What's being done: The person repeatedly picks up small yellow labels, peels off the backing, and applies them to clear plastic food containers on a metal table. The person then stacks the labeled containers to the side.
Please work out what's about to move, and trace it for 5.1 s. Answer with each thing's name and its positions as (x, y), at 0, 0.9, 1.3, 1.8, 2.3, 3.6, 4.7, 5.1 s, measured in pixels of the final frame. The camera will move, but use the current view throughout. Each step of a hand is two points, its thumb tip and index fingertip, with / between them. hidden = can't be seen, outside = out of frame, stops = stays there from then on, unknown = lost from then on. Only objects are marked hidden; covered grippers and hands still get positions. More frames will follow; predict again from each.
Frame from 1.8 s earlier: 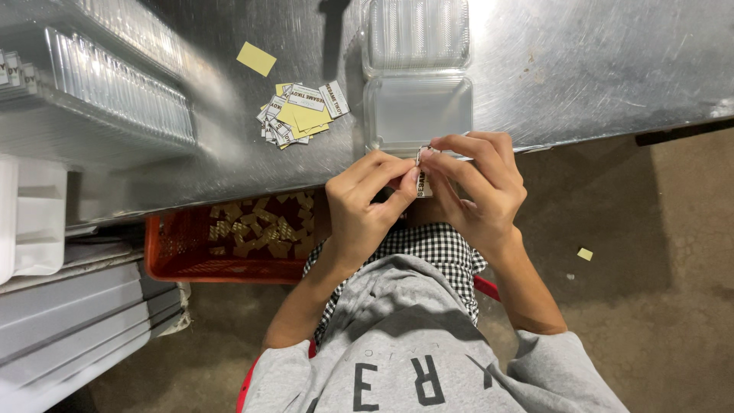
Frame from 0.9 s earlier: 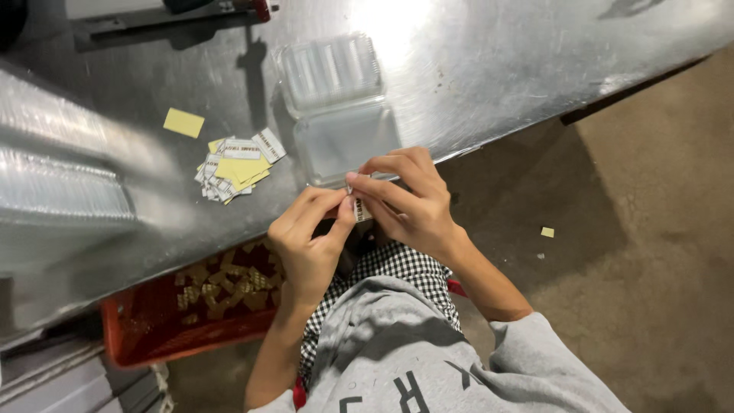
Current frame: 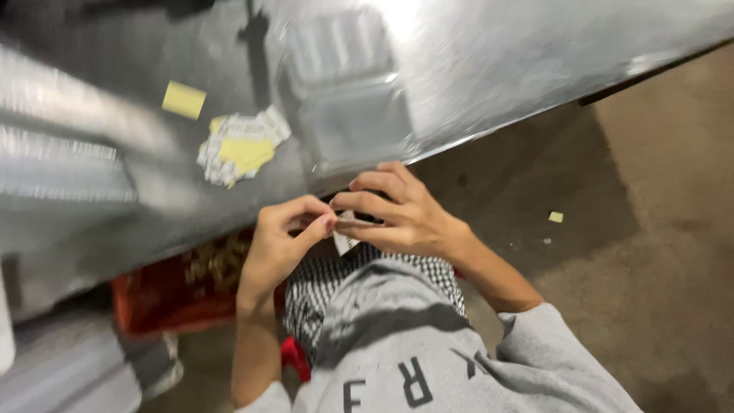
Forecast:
white printed label: (345, 235) (354, 124) (359, 123) (360, 121) (364, 126) (366, 115) (378, 122) (388, 124)
clear plastic clamshell container: (347, 86) (347, 86) (347, 86) (347, 86) (340, 92) (345, 97) (367, 97) (364, 100)
stack of open clear containers: (349, 93) (349, 93) (349, 93) (349, 93) (349, 93) (346, 107) (368, 106) (368, 107)
left hand: (330, 216)/(333, 216) (324, 130)/(308, 109) (350, 128)/(340, 99) (351, 129)/(343, 97) (356, 116)/(335, 99) (327, 174)/(318, 139) (333, 165)/(323, 153) (328, 165)/(325, 150)
right hand: (354, 226)/(341, 221) (364, 113)/(379, 86) (365, 111)/(380, 84) (366, 110)/(381, 87) (370, 109)/(395, 80) (348, 143)/(363, 85) (352, 166)/(361, 101) (358, 133)/(372, 75)

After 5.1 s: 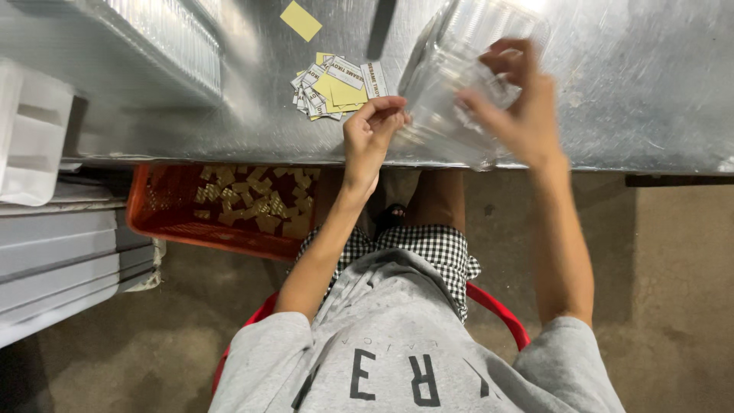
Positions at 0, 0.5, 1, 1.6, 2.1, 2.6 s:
white printed label: (487, 96) (547, 39) hidden hidden hidden hidden
clear plastic clamshell container: (476, 63) (530, 32) hidden hidden hidden outside
clear plastic clamshell container: hidden (472, 76) (473, 92) (446, 93) (441, 98) (456, 112)
stack of open clear containers: (467, 76) (469, 83) (461, 99) (436, 98) (430, 103) (445, 116)
left hand: (403, 118)/(406, 103) (403, 123)/(409, 100) (416, 94)/(436, 82) (420, 103)/(428, 89) stops
right hand: (456, 93)/(494, 42) (575, 16)/(557, 20) (476, 72)/(491, 46) (561, 11)/(558, 5) (503, 52)/(498, 26) outside

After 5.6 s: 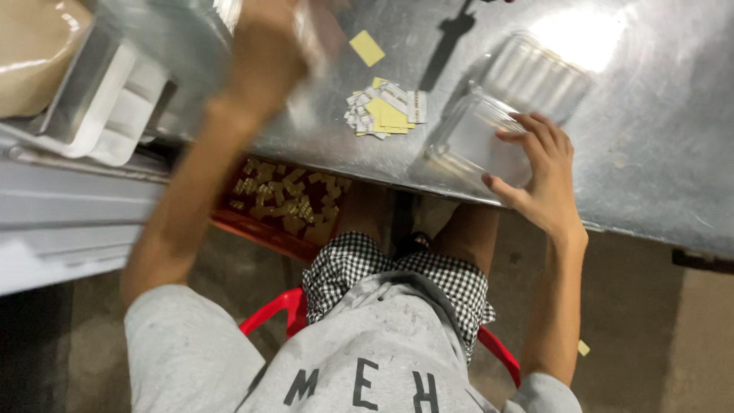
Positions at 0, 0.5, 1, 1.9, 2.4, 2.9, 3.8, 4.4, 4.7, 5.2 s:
white printed label: (416, 107) (409, 97) (466, 150) (477, 212) (468, 212) (477, 215) (471, 214) (466, 217) (459, 223) (513, 196)
clear plastic clamshell container: (510, 109) (523, 123) (534, 129) stops
stack of open clear containers: (508, 115) (519, 127) (531, 133) stops
left hand: (339, 41)/outside (405, 117)/(394, 79) (433, 145)/(428, 133) (449, 187)/(448, 180) (439, 184)/(438, 177) (450, 190)/(449, 182) (446, 188)/(444, 182) (443, 190)/(444, 184) (438, 191)/(437, 188) (302, 153)/(295, 155)
right hand: (484, 180)/(499, 138) (500, 198)/(498, 146) (476, 184)/(492, 152) (474, 198)/(489, 185) (469, 200)/(483, 188) (467, 200)/(481, 186) (461, 202)/(477, 184) (462, 204)/(473, 197) (458, 213)/(462, 203) (537, 199)/(539, 207)

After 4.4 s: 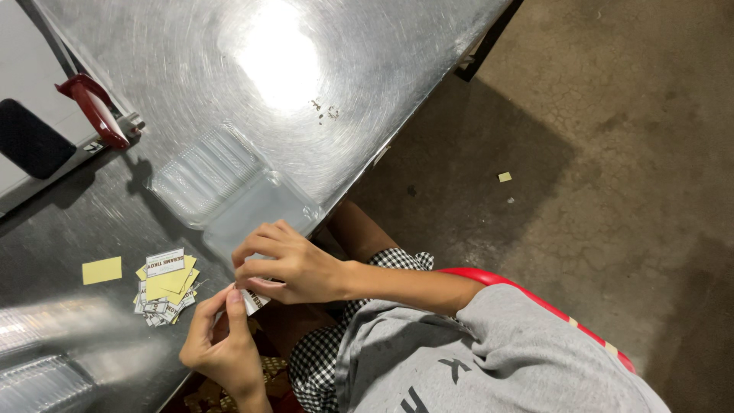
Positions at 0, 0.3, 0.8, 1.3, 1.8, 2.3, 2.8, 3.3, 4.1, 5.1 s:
white printed label: (253, 301) (255, 309) (247, 266) (241, 205) (247, 201) (247, 197) (240, 212) (247, 222) (240, 227) hidden
clear plastic clamshell container: (235, 198) (235, 198) (235, 198) (235, 198) (235, 198) (235, 198) (235, 198) (215, 198) (220, 206) outside
stack of open clear containers: (237, 202) (237, 202) (237, 202) (237, 202) (237, 202) (237, 202) (237, 202) (219, 201) (224, 208) (210, 212)
left hand: (233, 292)/(230, 286) (230, 298)/(229, 296) (141, 380)/(140, 386) (209, 264)/(198, 252) (244, 209)/(221, 190) (241, 210)/(214, 188) (248, 223)/(213, 209) (221, 223)/(214, 218) (217, 282)/(203, 261) outside
right hand: (246, 291)/(243, 281) (255, 297)/(240, 295) (272, 235)/(273, 244) (248, 192)/(241, 163) (250, 192)/(245, 163) (257, 187)/(251, 161) (247, 207)/(248, 157) (241, 206)/(236, 164) (240, 278)/(212, 218) (266, 240)/(255, 212)

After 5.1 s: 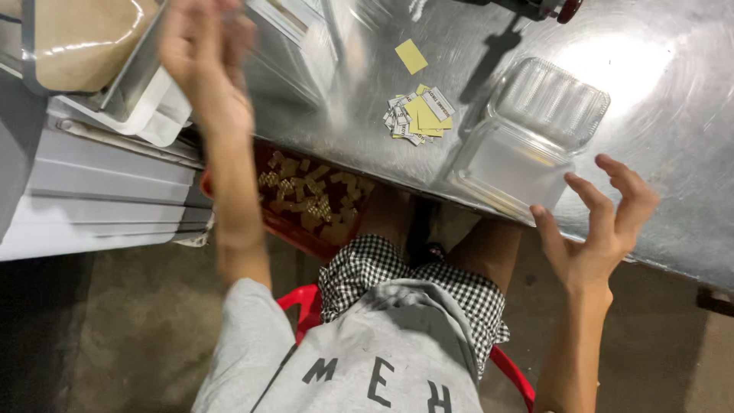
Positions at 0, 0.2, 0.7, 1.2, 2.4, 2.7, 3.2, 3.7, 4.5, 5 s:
white printed label: hidden hidden hidden hidden (494, 226) (487, 231) (480, 228) (479, 229) (478, 235) (432, 258)
left hand: (205, 5)/outside (138, 2)/outside outside/(110, 2) (436, 127)/(412, 87) (490, 206)/(490, 197) (481, 208)/(482, 201) (474, 201)/(474, 196) (476, 204)/(476, 200) (469, 209)/(469, 206) (415, 221)/(420, 221)
right hand: (529, 204)/(568, 186) (527, 200)/(555, 187) (535, 200)/(550, 192) (537, 198)/(543, 194) (506, 219)/(519, 208) (497, 222)/(512, 209) (488, 223)/(504, 205) (483, 221)/(497, 202) (487, 225)/(500, 220) (454, 248)/(453, 236)

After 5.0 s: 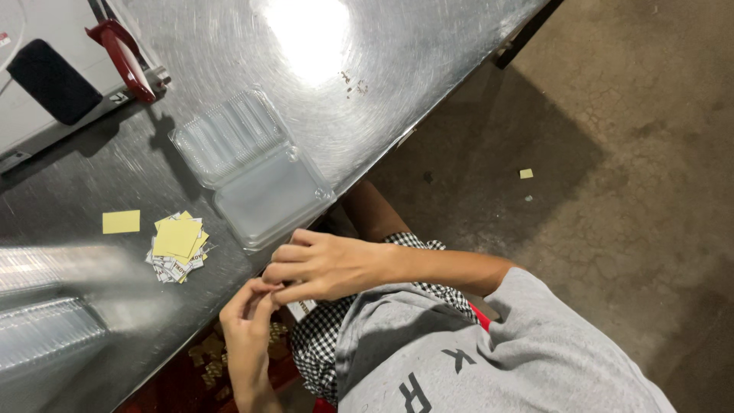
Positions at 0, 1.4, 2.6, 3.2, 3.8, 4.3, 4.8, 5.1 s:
white printed label: (302, 307) (268, 212) (267, 171) (272, 165) (266, 172) (263, 169) (243, 167) (247, 158)
clear plastic clamshell container: (249, 166) (249, 166) (249, 166) (249, 166) (228, 149) (237, 145) (208, 160) (212, 155)
stack of open clear containers: (251, 171) (251, 171) (251, 171) (251, 171) (231, 153) (241, 150) (213, 167) (218, 162)
left hand: (273, 292)/(276, 286) (282, 295)/(286, 282) (269, 180)/(242, 155) (275, 177)/(244, 155) (244, 164)/(232, 153) (243, 216)/(226, 197) (225, 230)/(211, 200) (234, 223)/(214, 193)
right hand: (292, 294)/(275, 294) (293, 195)/(289, 174) (272, 159)/(276, 137) (269, 168)/(285, 116) (267, 154)/(265, 115) (268, 217)/(234, 158) (244, 216)/(224, 165) (247, 206)/(228, 157)

